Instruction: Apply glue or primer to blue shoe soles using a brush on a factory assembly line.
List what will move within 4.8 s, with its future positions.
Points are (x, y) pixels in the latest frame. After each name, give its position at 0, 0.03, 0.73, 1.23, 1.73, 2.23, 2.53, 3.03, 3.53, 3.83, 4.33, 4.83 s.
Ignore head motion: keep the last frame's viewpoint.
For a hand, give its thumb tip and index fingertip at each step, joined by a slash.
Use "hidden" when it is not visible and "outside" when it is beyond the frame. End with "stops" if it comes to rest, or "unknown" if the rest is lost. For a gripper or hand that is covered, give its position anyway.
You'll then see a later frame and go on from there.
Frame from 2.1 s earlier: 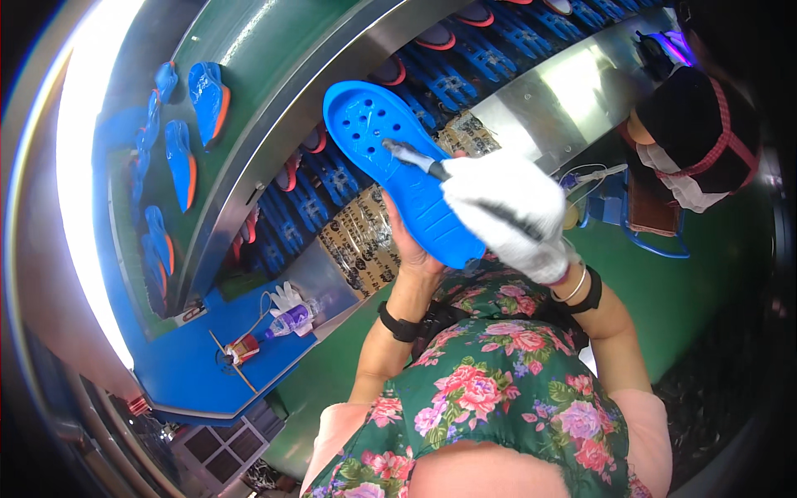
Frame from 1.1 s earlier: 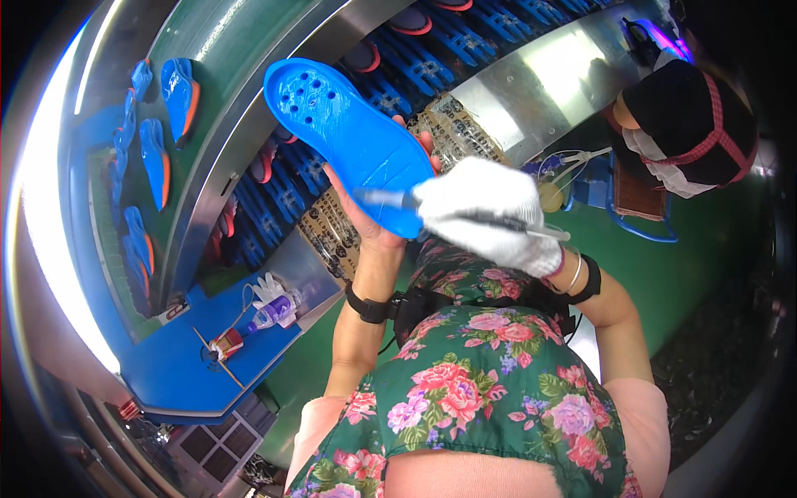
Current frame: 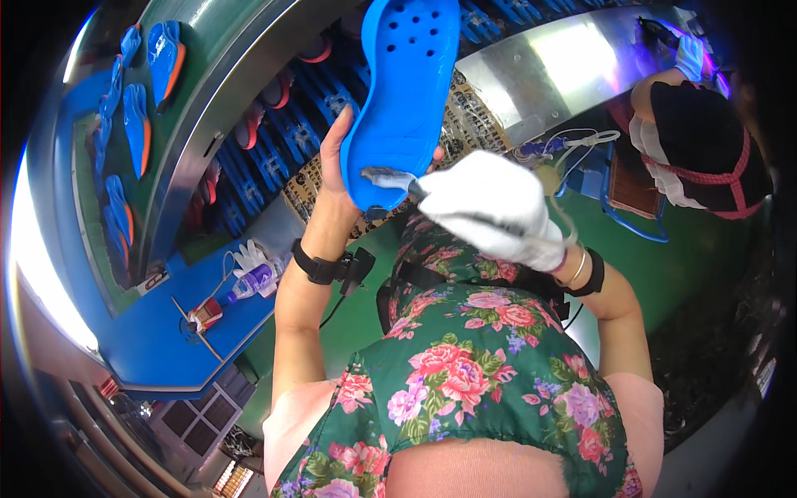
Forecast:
black-handled glue brush: (413, 186) (414, 192) (428, 196) (443, 191) (448, 146) (492, 132) (453, 151) (447, 156) (484, 150) (484, 151) (527, 136) (485, 88)
blue shoe sole with orange edge: (402, 100) (404, 101) (424, 104) (414, 105) (411, 113) (228, 45) (214, 32) (177, 30) stops
blue shoe sole with orange edge: hidden hidden hidden hidden hidden hidden hidden hidden hidden outside (296, 21) (430, 112)
left hand: (323, 106)/(415, 98) (330, 104)/(418, 100) (352, 104)/(435, 103) (354, 99)/(428, 95) (358, 118)/(431, 105) (170, 99)/(252, 10) (190, 58)/outside outside outside outside (327, 72)/(269, 50) (352, 123)/(440, 77)
right hand: (445, 214)/(432, 203) (444, 224)/(428, 215) (451, 229)/(448, 219) (465, 202)/(460, 187) (472, 177)/(461, 163) (512, 140)/(508, 123) (472, 157)/(468, 143) (467, 162)/(461, 148) (501, 158)/(496, 146) (501, 157)/(496, 146) (544, 148)/(542, 135) (524, 122)/(526, 91)

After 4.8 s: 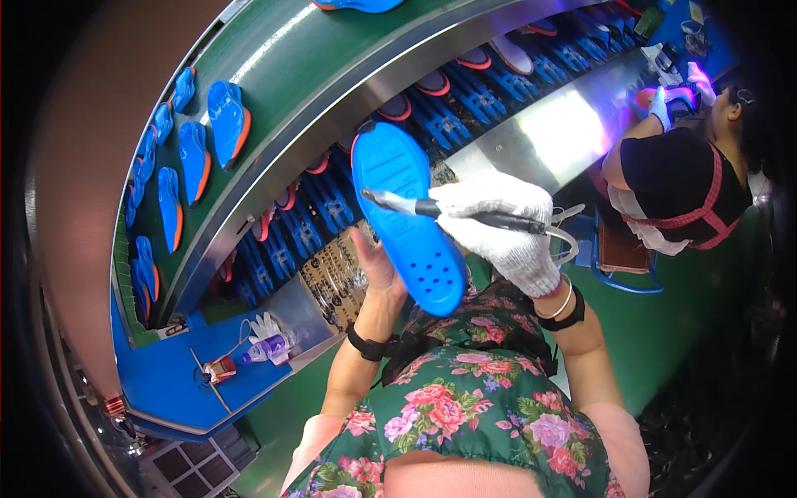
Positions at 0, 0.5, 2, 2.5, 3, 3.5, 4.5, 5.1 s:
black-handled glue brush: (423, 207) (393, 199) (404, 282) (408, 273) (414, 293) (432, 280) (447, 216) (421, 209)
blue shoe sole with orange edge: (406, 218) (416, 217) (368, 221) (369, 206) (388, 206) (412, 207) (426, 216) (432, 211)
left hand: (352, 226)/(414, 190) (365, 223)/(414, 193) (323, 228)/(402, 213) (318, 211)/(390, 196) (335, 188)/(414, 187) (358, 180)/(425, 184) (375, 233)/(432, 209) (400, 229)/(443, 213)
right hand: (450, 224)/(448, 205) (430, 226)/(414, 207) (426, 294)/(421, 285) (428, 300)/(420, 292) (435, 306)/(429, 299) (449, 279)/(443, 269) (468, 239)/(464, 225) (443, 249)/(427, 232)

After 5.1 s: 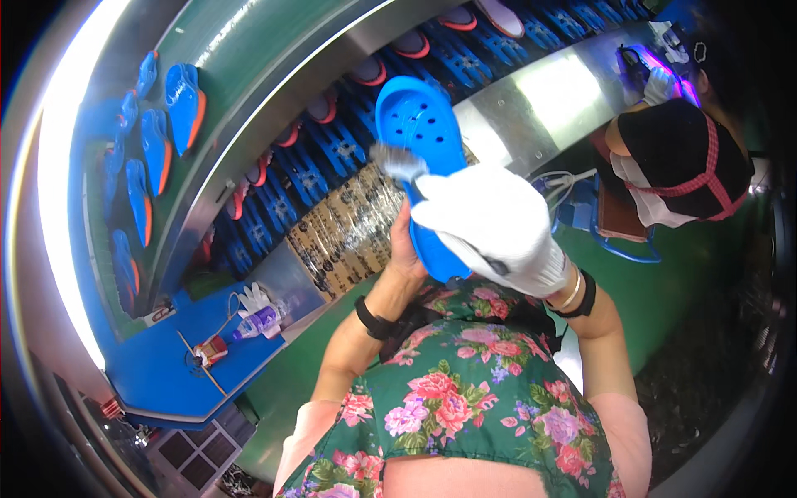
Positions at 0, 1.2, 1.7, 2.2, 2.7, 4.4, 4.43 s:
black-handled glue brush: (420, 177) (433, 201) (434, 258) (444, 238) (439, 236) (455, 195) (454, 196)
blue shoe sole with orange edge: (428, 174) (380, 160) (388, 163) (415, 162) (434, 152) (206, 85) (206, 85)
left hand: (392, 195)/(441, 176) (347, 172)/(417, 137) (346, 168)/(426, 142) (363, 172)/(437, 149) (377, 157)/(442, 151) outside outside
right hand: (447, 224)/(429, 206) (449, 240)/(442, 225) (459, 267)/(455, 261) (464, 261)/(456, 254) (459, 276)/(446, 263) (472, 202)/(467, 186) (470, 204)/(465, 188)

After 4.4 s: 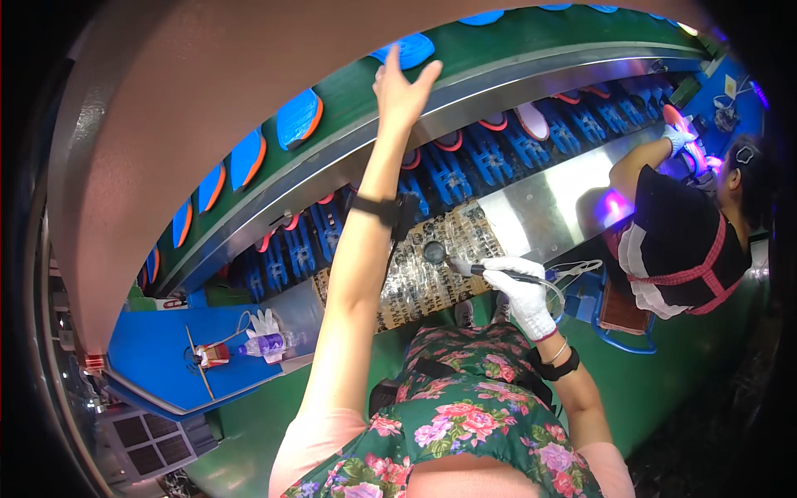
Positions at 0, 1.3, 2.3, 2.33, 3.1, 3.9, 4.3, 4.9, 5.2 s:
black-handled glue brush: (477, 269) (456, 226) (450, 258) (445, 267) (446, 304) (457, 291) (450, 307) (453, 315) (494, 242)
blue shoe sole with orange edge: (405, 51) (447, 263) (440, 260) (438, 261) (421, 248) (414, 234) (434, 236) (453, 248) (455, 250)
left hand: (440, 67)/(390, 44) (391, 248)/(446, 226) (395, 249)/(435, 233) (394, 250)/(436, 234) (368, 239)/(448, 233) (359, 221)/(435, 214) (385, 199)/(460, 219) (420, 197)/(471, 228) (444, 230)/(476, 233)
right hand: (489, 277)/(487, 264) (475, 261)/(472, 243) (463, 289)/(454, 275) (460, 297)/(453, 284) (464, 323)/(462, 313) (469, 316)/(466, 306) (462, 334)/(455, 324) (474, 324)/(469, 318) (510, 256)/(507, 244)

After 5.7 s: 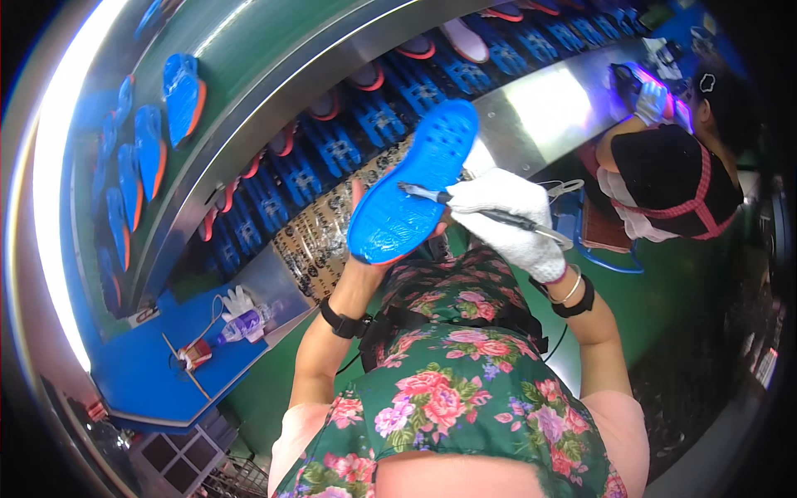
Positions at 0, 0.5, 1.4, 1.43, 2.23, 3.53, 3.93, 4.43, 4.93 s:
black-handled glue brush: (443, 198) (436, 167) (411, 213) (420, 201) (411, 213) (427, 237) (426, 244) (475, 141) (461, 223)
blue shoe sole with orange edge: (415, 184) (414, 184) (398, 191) (400, 191) (374, 171) (426, 168) (432, 168) (427, 173) (360, 165)
left hand: (363, 179)/(420, 175) (378, 192)/(424, 172) (376, 200)/(427, 176) (374, 199)/(424, 174) (345, 187)/(407, 156) (367, 171)/(430, 165) (373, 170)/(438, 169) (380, 171)/(440, 173) (304, 186)/(387, 158)
right hand: (463, 216)/(459, 200) (460, 202)/(456, 186) (441, 236)/(435, 225) (445, 230)/(441, 219) (431, 250)/(421, 240) (451, 259)/(443, 249) (447, 265)/(444, 256) (493, 163)/(488, 148) (477, 238)/(480, 226)

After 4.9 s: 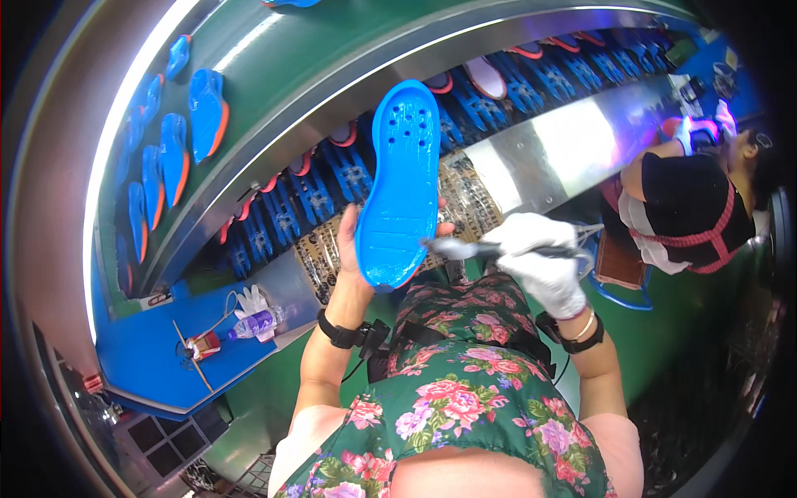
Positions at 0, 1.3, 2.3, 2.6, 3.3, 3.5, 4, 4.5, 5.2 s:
black-handled glue brush: (486, 250) (488, 230) (508, 226) (513, 215) (464, 200) (441, 172) (416, 158) (419, 131) (424, 191)
blue shoe sole with orange edge: (400, 187) (249, 53) stops
blue shoe sole with orange edge: hidden hidden (351, 2) (337, 110) (431, 202) (430, 201) (433, 192) (416, 186) (397, 181)
left hand: (340, 200)/(419, 182) (350, 0)/(328, 4) (306, 26)/(298, 31) (363, 177)/(314, 138) (362, 200)/(430, 171) (363, 194)/(422, 159) (371, 187)/(430, 167) (352, 177)/(412, 156) (333, 181)/(425, 167)
right hand: (500, 265)/(503, 255) (499, 237)/(496, 226) (520, 232)/(516, 222) (529, 222)/(528, 214) (487, 224)/(486, 201) (468, 201)/(465, 179) (458, 183)/(445, 156) (448, 177)/(434, 153) (447, 231)/(434, 214)

